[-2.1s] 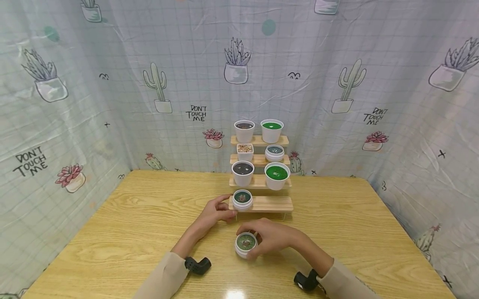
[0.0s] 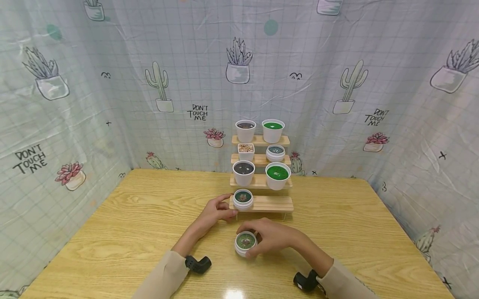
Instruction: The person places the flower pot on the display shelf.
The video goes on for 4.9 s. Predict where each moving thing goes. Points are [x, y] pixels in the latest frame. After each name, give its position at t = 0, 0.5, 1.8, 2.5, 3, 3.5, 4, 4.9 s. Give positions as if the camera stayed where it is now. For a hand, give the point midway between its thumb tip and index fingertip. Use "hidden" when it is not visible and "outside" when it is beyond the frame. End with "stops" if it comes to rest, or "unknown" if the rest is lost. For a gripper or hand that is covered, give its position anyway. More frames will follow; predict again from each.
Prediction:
small round white flower pot with olive-green filling: [245, 243] [245, 244] [246, 243] [246, 244] [250, 234] [266, 213] [279, 201] [281, 201]
right hand: [240, 246] [240, 246] [240, 247] [240, 247] [243, 237] [261, 213] [274, 202] [280, 201]

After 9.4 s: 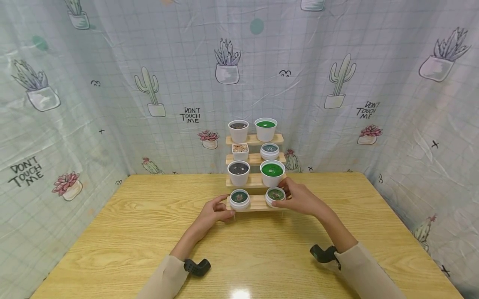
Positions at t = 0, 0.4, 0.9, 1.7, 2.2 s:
right hand: [274, 197] [273, 197] [273, 197] [276, 198] [284, 189]

